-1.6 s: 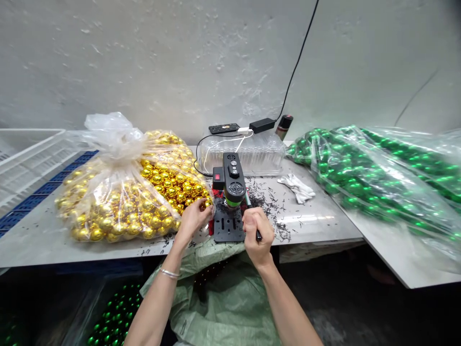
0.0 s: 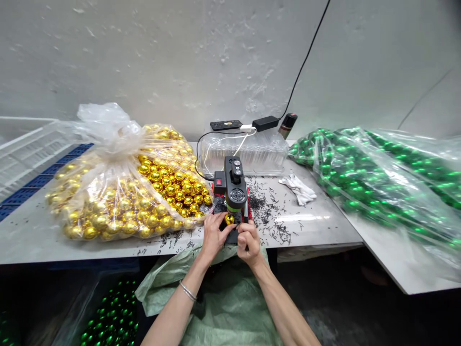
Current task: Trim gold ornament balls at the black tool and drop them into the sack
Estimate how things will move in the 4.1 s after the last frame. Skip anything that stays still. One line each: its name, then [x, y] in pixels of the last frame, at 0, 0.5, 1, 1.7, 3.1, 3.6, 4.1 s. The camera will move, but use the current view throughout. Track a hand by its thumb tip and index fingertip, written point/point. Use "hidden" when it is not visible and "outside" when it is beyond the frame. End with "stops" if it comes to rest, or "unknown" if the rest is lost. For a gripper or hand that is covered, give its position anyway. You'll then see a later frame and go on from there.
black drill press lever: [247, 241] [258, 234] [257, 235] [258, 236] [251, 238] [263, 229] [258, 236]
gold ornament ball: [230, 219] [233, 251] hidden hidden hidden hidden hidden
gold ornament ball: hidden hidden hidden [211, 205] [230, 219] [228, 230] hidden
left hand: [232, 222]/[229, 214] [212, 239]/[220, 223] [213, 196]/[208, 200] [213, 199]/[213, 204] [230, 222]/[229, 215] [231, 237]/[229, 224] [204, 217]/[202, 217]
right hand: [244, 236]/[239, 242] [253, 221]/[246, 235] [251, 224]/[245, 238] [251, 225]/[246, 238] [247, 238]/[240, 241] [254, 220]/[249, 234] [251, 224]/[246, 238]

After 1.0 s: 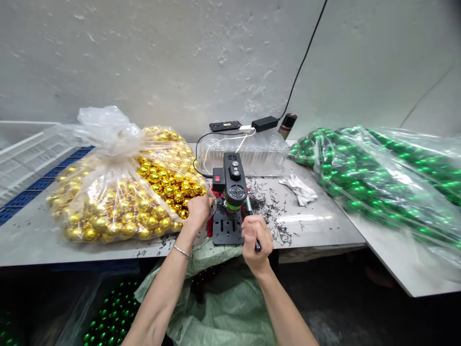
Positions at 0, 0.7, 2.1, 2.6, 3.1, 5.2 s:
gold ornament ball: hidden [210, 207] [229, 221] [228, 232] hidden hidden
left hand: [212, 197]/[207, 202] [212, 201]/[212, 205] [230, 224]/[228, 216] [230, 239]/[229, 225] [204, 219]/[201, 218] [233, 228]/[230, 218]
right hand: [249, 226]/[243, 240] [249, 226]/[244, 240] [246, 239]/[239, 243] [252, 221]/[247, 236] [249, 225]/[244, 240] [242, 240]/[238, 246]

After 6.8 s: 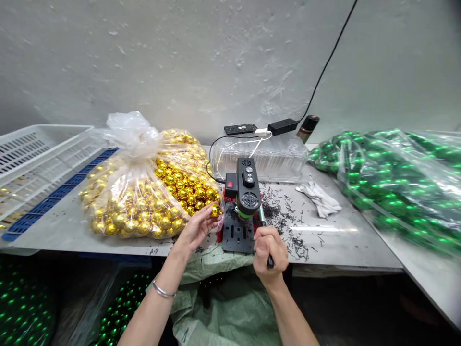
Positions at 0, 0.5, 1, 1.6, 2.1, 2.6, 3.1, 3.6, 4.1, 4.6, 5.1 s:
black drill press lever: [268, 251] [267, 251] [264, 252] [258, 252] [273, 245] [269, 247] [270, 249] [270, 249] [270, 251] [263, 253] [261, 251]
gold ornament ball: [215, 211] [238, 226] [240, 227] [240, 227] [236, 253] hidden hidden hidden hidden hidden hidden
gold ornament ball: hidden hidden hidden hidden hidden [213, 204] [232, 226] [237, 228] [240, 227] stops
left hand: [212, 207]/[217, 203] [240, 230]/[237, 220] [241, 230]/[239, 222] [241, 229]/[239, 221] [236, 250]/[231, 227] [220, 206]/[216, 202] [235, 228]/[234, 220] [237, 230]/[239, 222] stops
right hand: [260, 238]/[257, 254] [260, 240]/[255, 253] [258, 246]/[251, 254] [255, 249]/[248, 255] [264, 227]/[258, 245] [262, 234]/[257, 250] [263, 234]/[257, 250] [261, 236]/[257, 251] [260, 238]/[255, 250] [258, 248]/[251, 254] [257, 248]/[250, 255]

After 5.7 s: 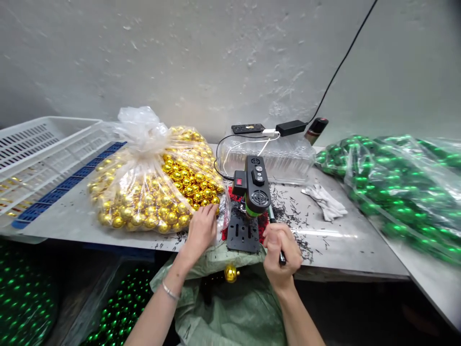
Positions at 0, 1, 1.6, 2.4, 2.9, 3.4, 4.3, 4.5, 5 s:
black drill press lever: [279, 249] [281, 250] [273, 253] [283, 247] [279, 250] [287, 242] [275, 253] [270, 254] [269, 252]
gold ornament ball: hidden [243, 226] [245, 227] [238, 248] hidden hidden hidden hidden hidden
gold ornament ball: hidden hidden hidden hidden hidden [237, 222] [245, 228] stops
left hand: [214, 219]/[220, 208] [244, 229]/[244, 223] [245, 231]/[244, 221] [241, 254]/[241, 235] [221, 213]/[220, 208] [241, 223]/[237, 217] [248, 233]/[246, 222] stops
right hand: [272, 235]/[266, 250] [272, 235]/[267, 250] [267, 245]/[258, 253] [274, 232]/[268, 247] [271, 235]/[266, 251] [278, 225]/[272, 243] [268, 244]/[260, 252] [265, 250]/[257, 254] [266, 248]/[259, 256]

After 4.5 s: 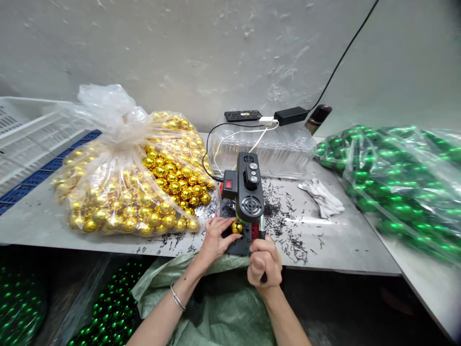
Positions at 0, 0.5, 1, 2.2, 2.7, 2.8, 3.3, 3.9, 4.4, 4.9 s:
black drill press lever: [263, 263] [261, 261] [274, 263] [275, 264] [263, 263] [262, 261] [260, 261] [274, 262] [274, 263] [284, 259]
gold ornament ball: [237, 227] [237, 225] [220, 279] hidden hidden hidden hidden hidden hidden hidden
gold ornament ball: hidden hidden hidden [234, 223] [238, 226] [237, 226] [238, 225] [218, 297] hidden hidden
gold ornament ball: hidden hidden hidden hidden hidden hidden hidden hidden [210, 209] [224, 213]
left hand: [240, 233]/[238, 221] [240, 232]/[237, 219] [216, 227]/[218, 212] [235, 228]/[233, 218] [240, 232]/[237, 220] [240, 233]/[237, 220] [239, 229]/[237, 218] [202, 211]/[203, 211] [213, 208]/[214, 203] [229, 216]/[226, 206]
right hand: [257, 259]/[248, 262] [259, 258]/[250, 265] [267, 246]/[259, 265] [264, 247]/[257, 265] [259, 258]/[250, 264] [258, 258]/[249, 263] [256, 257]/[248, 262] [266, 243]/[257, 262] [265, 244]/[258, 262] [273, 237]/[264, 258]

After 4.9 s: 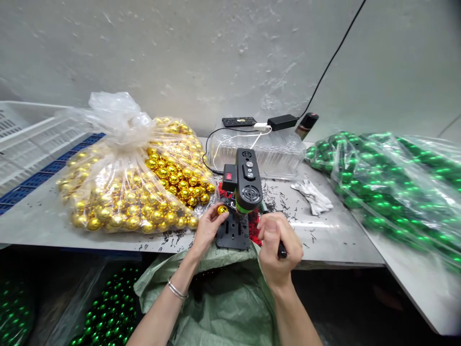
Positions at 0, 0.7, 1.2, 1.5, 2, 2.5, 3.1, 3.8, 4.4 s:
black drill press lever: [277, 240] [273, 246] [272, 247] [267, 251] [258, 249] [276, 241] [269, 246] [272, 247] [258, 250]
gold ornament ball: [223, 210] [232, 222] [234, 222] [236, 223] [235, 223] [232, 231] hidden hidden hidden
left hand: [228, 213]/[225, 204] [234, 227]/[234, 216] [237, 227]/[235, 218] [239, 228]/[236, 218] [239, 229]/[236, 218] [237, 240]/[234, 223] [209, 196]/[208, 190] [235, 227]/[234, 217] [238, 227]/[235, 217]
right hand: [267, 223]/[261, 241] [264, 228]/[258, 245] [262, 231]/[257, 247] [258, 240]/[252, 250] [255, 248]/[248, 251] [265, 225]/[260, 242] [261, 232]/[256, 248] [263, 231]/[255, 246] [256, 247]/[248, 252]

